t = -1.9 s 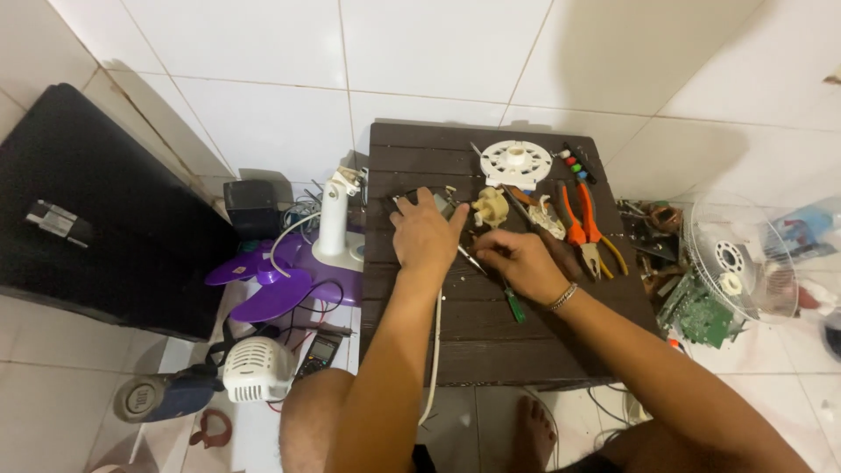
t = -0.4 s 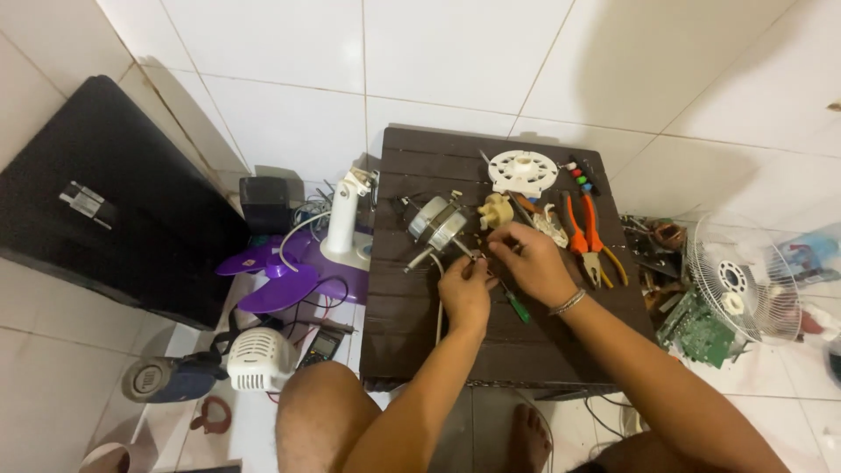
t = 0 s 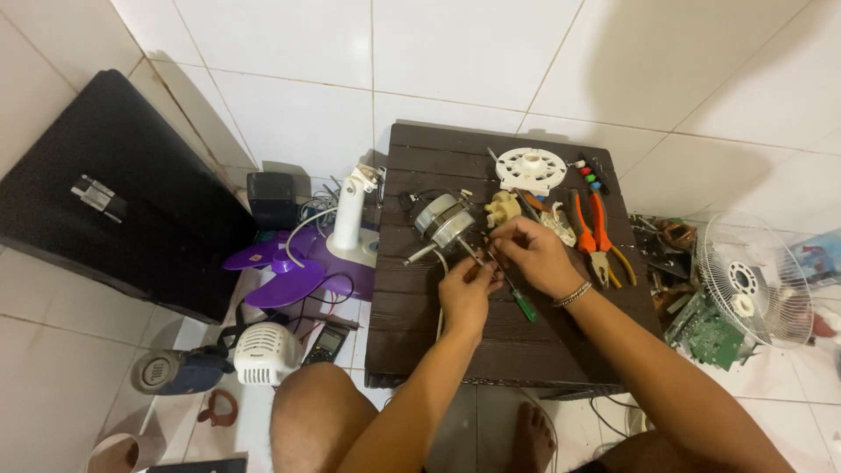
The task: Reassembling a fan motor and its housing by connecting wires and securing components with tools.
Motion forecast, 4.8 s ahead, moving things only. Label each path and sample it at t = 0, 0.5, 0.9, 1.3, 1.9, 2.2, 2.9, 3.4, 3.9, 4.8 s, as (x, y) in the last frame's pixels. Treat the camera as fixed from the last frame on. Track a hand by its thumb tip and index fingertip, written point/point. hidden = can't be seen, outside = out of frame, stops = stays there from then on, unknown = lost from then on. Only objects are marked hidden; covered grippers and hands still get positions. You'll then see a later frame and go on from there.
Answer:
orange-handled pliers: (594, 242) (594, 242) (594, 242) (594, 242) (594, 242) (594, 242) (594, 242) (594, 242) (594, 241) (625, 224)
right hand: (495, 244)/(490, 238) (489, 258)/(486, 249) (486, 255)/(481, 247) (483, 256)/(483, 256) (482, 256)/(482, 261) (480, 255)/(480, 259) (487, 258)/(484, 251) (493, 262)/(484, 239) (598, 225)/(587, 215) (655, 217)/(648, 207)

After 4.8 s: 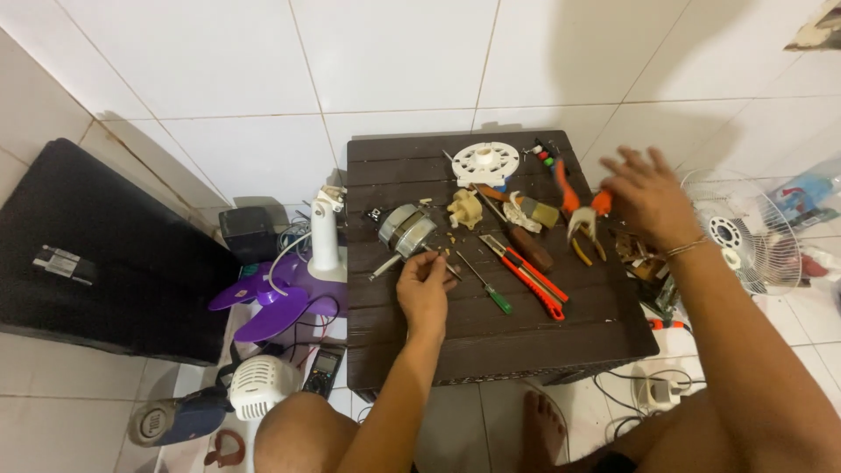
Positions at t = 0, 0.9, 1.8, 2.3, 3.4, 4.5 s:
orange-handled pliers: (582, 204) (480, 239) (478, 242) (478, 242) (478, 242) (472, 244)
right hand: (610, 193)/(601, 184) (484, 268)/(498, 247) (456, 264)/(458, 271) (453, 266)/(453, 274) (451, 267)/(448, 278) (489, 276)/(499, 243)

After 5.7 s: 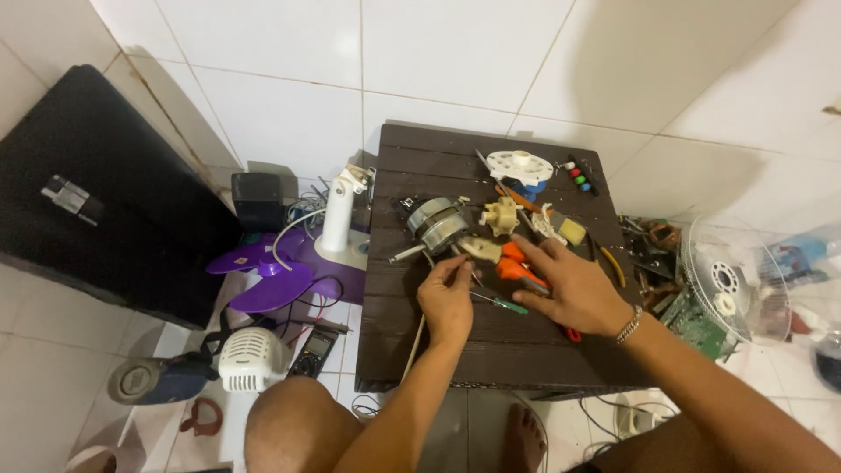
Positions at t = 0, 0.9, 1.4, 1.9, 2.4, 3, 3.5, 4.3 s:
silver fan motor: (438, 225) (437, 223) (447, 223) (453, 216) (449, 211) stops
orange-handled pliers: (509, 261) (502, 263) (494, 262) (490, 257) (476, 254) (470, 242) (489, 223) (487, 214)
left hand: (470, 265)/(469, 259) (468, 274)/(480, 273) (464, 274)/(478, 276) (453, 269)/(467, 274) (425, 253)/(437, 266) (423, 246)/(433, 261) stops
right hand: (519, 297)/(516, 235) (518, 295)/(507, 237) (510, 288)/(498, 230) (504, 288)/(504, 243) (478, 285)/(489, 250) (469, 279)/(472, 223) (474, 261)/(490, 201) (471, 251)/(489, 189)

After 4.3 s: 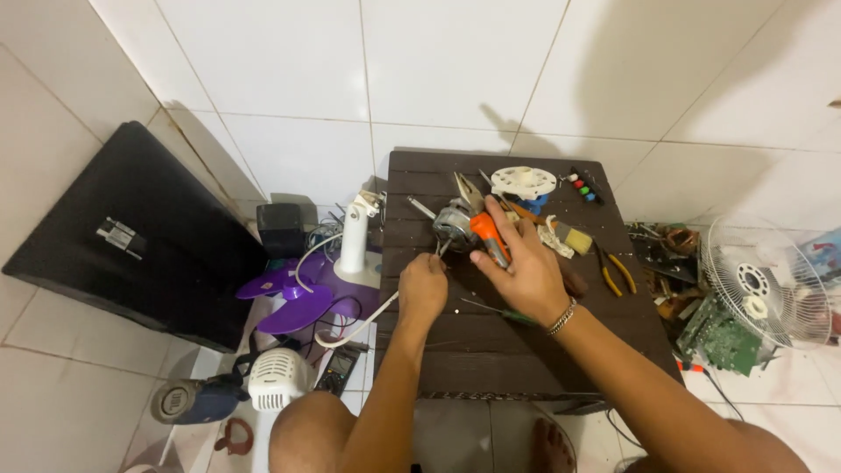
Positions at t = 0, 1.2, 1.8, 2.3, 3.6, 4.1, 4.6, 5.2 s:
silver fan motor: (455, 225) (462, 222) (463, 221) (460, 222) (442, 215) (439, 219) (436, 234) (446, 228)
orange-handled pliers: (484, 226) (472, 260) (469, 253) (586, 217) hidden hidden (582, 234) (582, 234)
round white motor cover: (523, 181) (523, 181) (523, 181) (523, 181) (512, 175) (486, 162) (444, 218) (453, 214)
left hand: (430, 259)/(441, 273) (432, 259)/(443, 274) (431, 260)/(444, 274) (429, 267)/(436, 276) (450, 198)/(405, 192) (441, 189)/(413, 208) (428, 203)/(429, 212) (416, 186)/(440, 196)
right hand: (473, 261)/(486, 202) (483, 291)/(473, 239) (478, 286)/(471, 235) (581, 239)/(598, 210) (520, 171)/(531, 160) (497, 165)/(500, 139) (452, 226)/(453, 197) (459, 229)/(461, 201)

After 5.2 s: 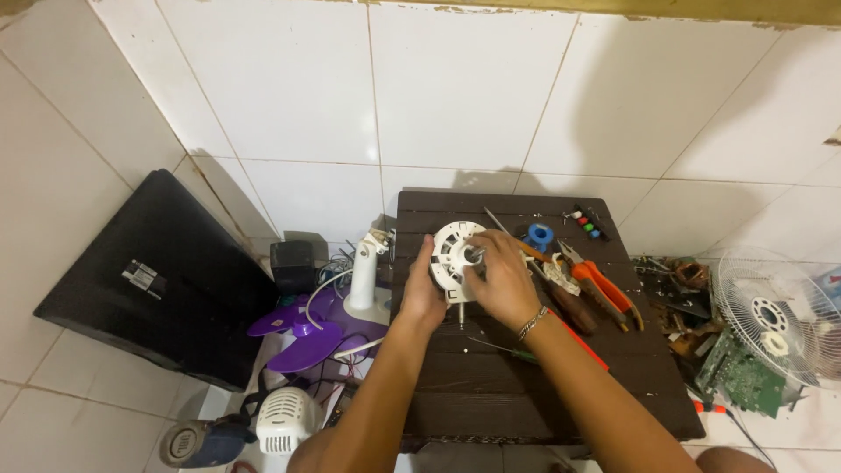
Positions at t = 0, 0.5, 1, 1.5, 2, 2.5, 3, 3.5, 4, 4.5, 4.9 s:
silver fan motor: (455, 272) (458, 277) (452, 281) (449, 283) (447, 276) (454, 277) (458, 283) (460, 284) (454, 294) stops
round white motor cover: (461, 259) (467, 264) (460, 268) (460, 271) (454, 262) (457, 263) (462, 271) (465, 273) (460, 285) stops
small screw: hidden hidden hidden hidden hidden (546, 197) (486, 249) (486, 253) (480, 262) stops
left hand: (425, 232)/(448, 241) (453, 268)/(427, 258) (455, 276)/(424, 259) (449, 280)/(419, 267) (437, 278)/(431, 269) (442, 282)/(425, 258) (453, 281)/(423, 260) (459, 284)/(428, 260) (451, 294)/(421, 267) (458, 286)/(422, 261) (458, 284)/(424, 262)
right hand: (467, 272)/(469, 245) (466, 276)/(470, 250) (458, 280)/(461, 253) (481, 272)/(484, 235) (550, 214)/(545, 210) (545, 201)/(544, 201) (487, 252)/(485, 248) (487, 252)/(490, 249) (480, 261)/(483, 258) stops

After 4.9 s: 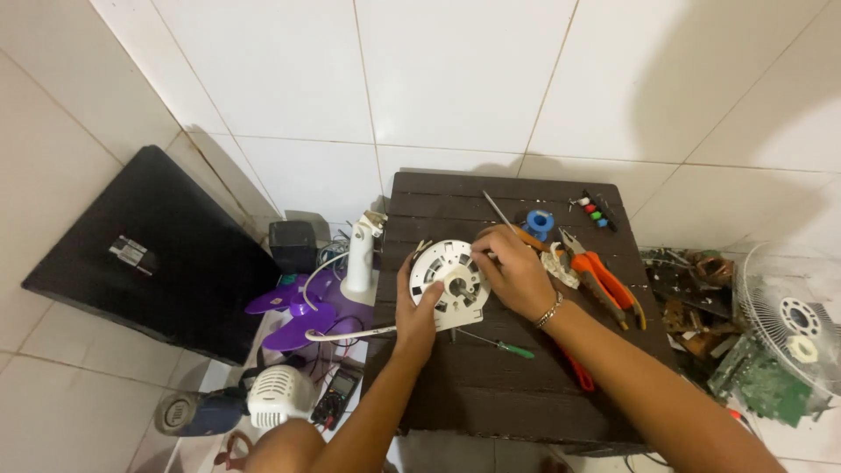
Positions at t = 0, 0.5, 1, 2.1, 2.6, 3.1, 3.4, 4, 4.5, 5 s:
green-handled screwdriver: (501, 346) (501, 346) (501, 346) (501, 346) (504, 347) (497, 289) (488, 285) (481, 281) (473, 279) (466, 270)
small screw: (472, 256) (455, 258) (452, 263) (455, 262) hidden hidden hidden hidden hidden hidden
right hand: (471, 251)/(471, 247) (458, 261)/(456, 258) (454, 263)/(453, 263) (458, 258)/(459, 253) (520, 351)/(522, 336) (517, 290)/(510, 274) (507, 285)/(501, 269) (505, 280)/(501, 269) (495, 273)/(497, 265) (485, 262)/(490, 255)

